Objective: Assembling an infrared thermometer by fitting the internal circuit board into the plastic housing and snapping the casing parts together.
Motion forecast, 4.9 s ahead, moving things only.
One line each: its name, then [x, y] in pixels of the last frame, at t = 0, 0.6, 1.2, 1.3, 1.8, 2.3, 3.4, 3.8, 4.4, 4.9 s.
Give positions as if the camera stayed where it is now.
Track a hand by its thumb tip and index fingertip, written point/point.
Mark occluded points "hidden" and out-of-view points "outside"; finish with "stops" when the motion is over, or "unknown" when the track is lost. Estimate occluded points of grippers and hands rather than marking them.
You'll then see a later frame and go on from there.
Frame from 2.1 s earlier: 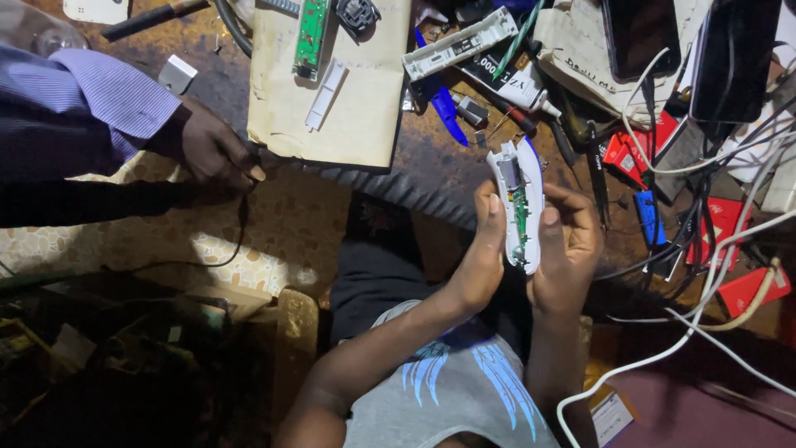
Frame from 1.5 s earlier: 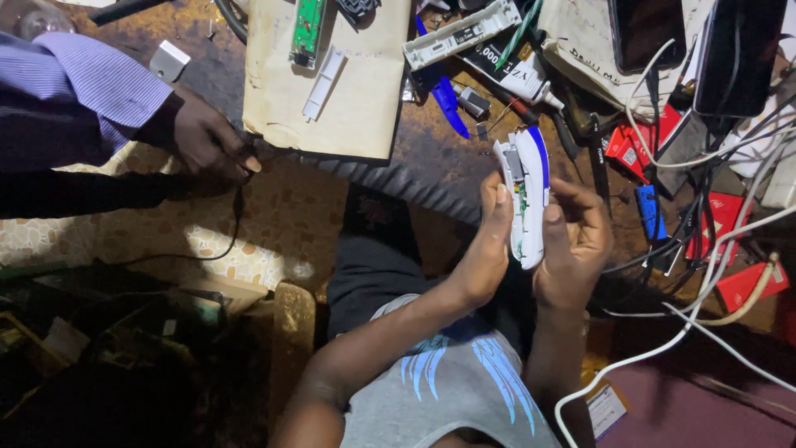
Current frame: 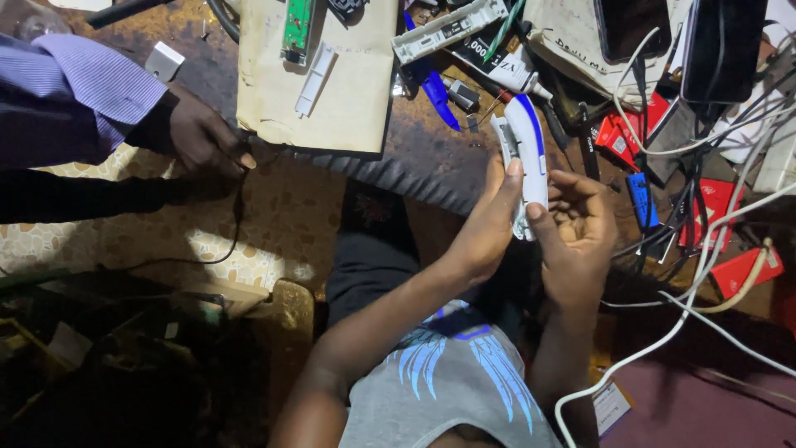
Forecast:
white and blue plastic device casing: [524, 167] [526, 167] [536, 172] [538, 170] [539, 168] [527, 166] [547, 168] [547, 167] [543, 167] [537, 171]
left hand: [525, 165]/[523, 145] [527, 173]/[532, 153] [541, 171]/[539, 146] [543, 173]/[538, 142] [547, 181]/[537, 147] [531, 178]/[519, 140] [550, 178]/[530, 128] [550, 185]/[529, 136] [545, 179]/[532, 135] [539, 170]/[535, 137]
right hand: [531, 202]/[559, 174] [533, 243]/[560, 232] [536, 238]/[564, 234] [539, 239]/[568, 235] [543, 237]/[569, 237] [534, 231]/[558, 230] [553, 234]/[579, 226] [557, 231]/[574, 229] [560, 232]/[580, 228] [568, 238]/[592, 212]

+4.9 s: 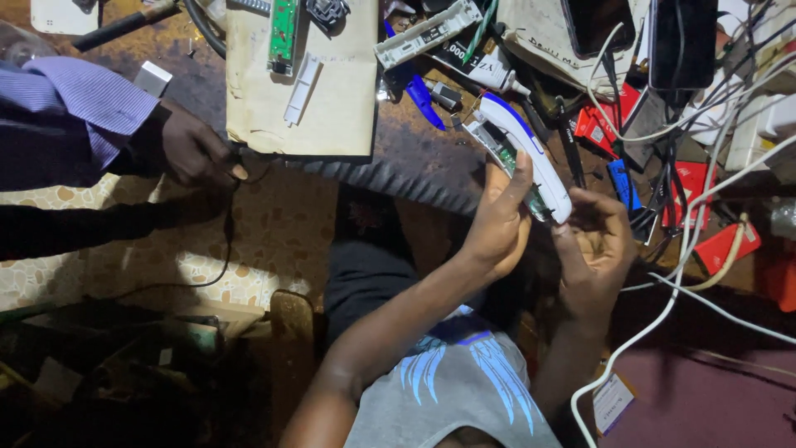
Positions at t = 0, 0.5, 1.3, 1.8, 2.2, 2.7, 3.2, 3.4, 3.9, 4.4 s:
white and blue plastic device casing: [522, 159] [539, 160] [531, 166] [516, 162] [515, 160] [519, 161] [525, 164] [526, 166] [521, 167] [518, 169]
left hand: [524, 157]/[518, 128] [532, 157]/[528, 130] [562, 224]/[532, 164] [516, 187]/[516, 151] [519, 175]/[523, 168] [529, 170]/[537, 168] [522, 170]/[543, 168] [529, 176]/[551, 178] [529, 184]/[540, 181] [524, 177]/[538, 184]
right hand: [557, 221]/[578, 194] [589, 220]/[595, 193] [583, 227]/[592, 201] [550, 227]/[574, 208] [539, 224]/[563, 205] [535, 221]/[562, 202] [537, 220]/[562, 198] [535, 220]/[565, 201] [524, 231]/[554, 208] [526, 234]/[552, 210]

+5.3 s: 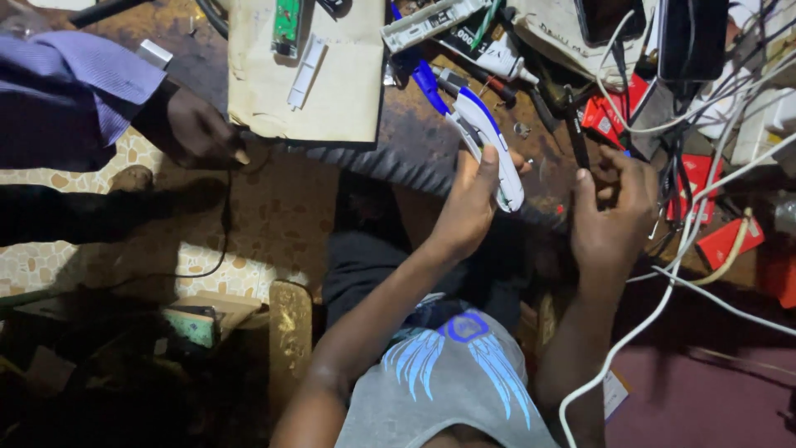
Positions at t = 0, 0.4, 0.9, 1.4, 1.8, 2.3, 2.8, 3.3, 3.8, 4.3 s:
black metal tweezers: [578, 142] [595, 171] [542, 251] [540, 249] [538, 250] [539, 249] [538, 245] [542, 250] [533, 211] [545, 205]
left hand: [489, 151]/[505, 153] [477, 146]/[489, 150] [473, 140]/[487, 147] [474, 142]/[483, 146] [477, 143]/[485, 147] [474, 142]/[484, 149] [474, 142]/[484, 145] [476, 146]/[487, 147] [484, 149]/[487, 148] [507, 160]/[519, 144]
right hand: [590, 175]/[602, 150] [585, 169]/[601, 157] [507, 222]/[517, 219] [505, 216]/[516, 216] [506, 217]/[514, 216] [507, 215]/[517, 217] [513, 212]/[519, 214] [508, 215]/[514, 214] [517, 194]/[517, 178] [511, 202]/[500, 220]

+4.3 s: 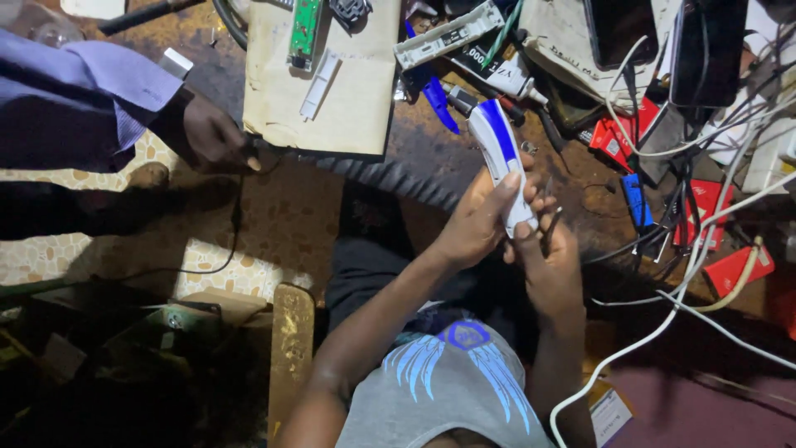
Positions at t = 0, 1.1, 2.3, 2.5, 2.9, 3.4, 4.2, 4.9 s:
white and blue plastic device casing: [502, 164] [496, 297] [507, 278] [506, 281] [501, 286] [506, 268] [488, 268] [465, 233]
black metal tweezers: [551, 224] [564, 340] [571, 313] [567, 331] [552, 348] [544, 336] [567, 278] [579, 172]
left hand: [514, 177]/[528, 161] [474, 275]/[500, 322] [498, 254]/[506, 283] [490, 274]/[507, 283] [473, 287]/[508, 283] [469, 251]/[519, 271] [457, 233]/[508, 269] [444, 193]/[485, 222]
right hand: [517, 218]/[506, 236] [495, 323]/[499, 272] [493, 296]/[515, 261] [490, 311]/[525, 271] [479, 314]/[525, 278] [495, 286]/[520, 283] [551, 264]/[573, 247] [578, 179]/[592, 156]

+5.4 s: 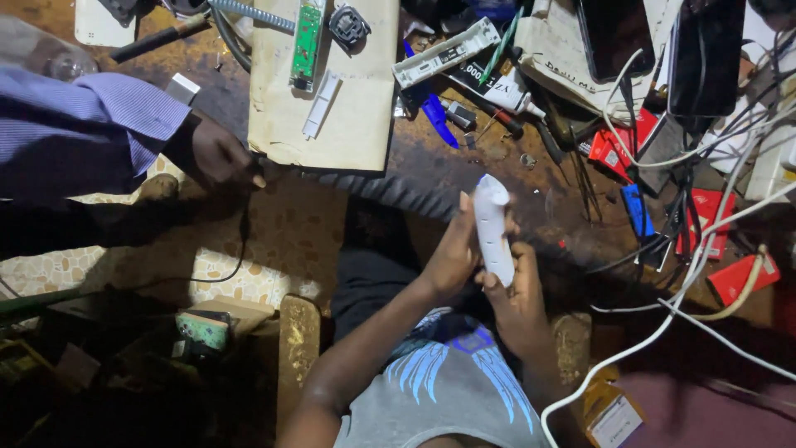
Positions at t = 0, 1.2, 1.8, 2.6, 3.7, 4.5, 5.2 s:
white and blue plastic device casing: [494, 229] [512, 248] [518, 338] [471, 246] [457, 237] [481, 237] [505, 223]
small wire spring: [549, 203] [549, 203] [549, 203] [549, 203] [526, 170] [538, 222] [536, 211]
left hand: [472, 193]/[512, 217] [506, 252]/[535, 232] [503, 363]/[547, 332] [468, 258]/[493, 237] [436, 209]/[487, 221] [477, 264]/[502, 225] [518, 239]/[528, 211]
right hand: [488, 274]/[501, 249] [517, 268]/[507, 272] [501, 293]/[515, 280] [458, 280]/[478, 255] [537, 176]/[534, 162] [556, 232]/[563, 241] [552, 219]/[566, 214]

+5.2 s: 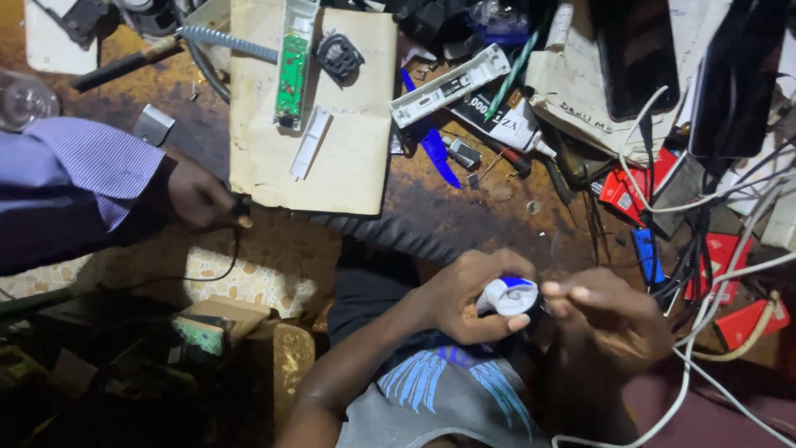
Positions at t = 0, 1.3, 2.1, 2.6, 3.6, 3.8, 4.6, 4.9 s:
white and blue plastic device casing: [509, 296] [516, 314] [519, 322] [519, 325] [513, 292] [506, 281] [522, 308] [523, 317]
small wire spring: [544, 294] [535, 317] [540, 319] [538, 330] [553, 271] [563, 267] [583, 322] [578, 336]
left hand: [523, 318]/[534, 282] [534, 335]/[532, 291] [540, 346]/[538, 300] [533, 344]/[539, 300] [551, 279]/[549, 289] [544, 271]/[547, 258] [570, 316]/[566, 310] [572, 327]/[572, 317]
right hand: [560, 299]/[576, 295] [540, 316]/[572, 311] [555, 315]/[575, 311] [536, 327]/[549, 322] [558, 279]/[572, 279] [558, 272]/[578, 275] [556, 326]/[572, 320] [565, 332]/[578, 331]

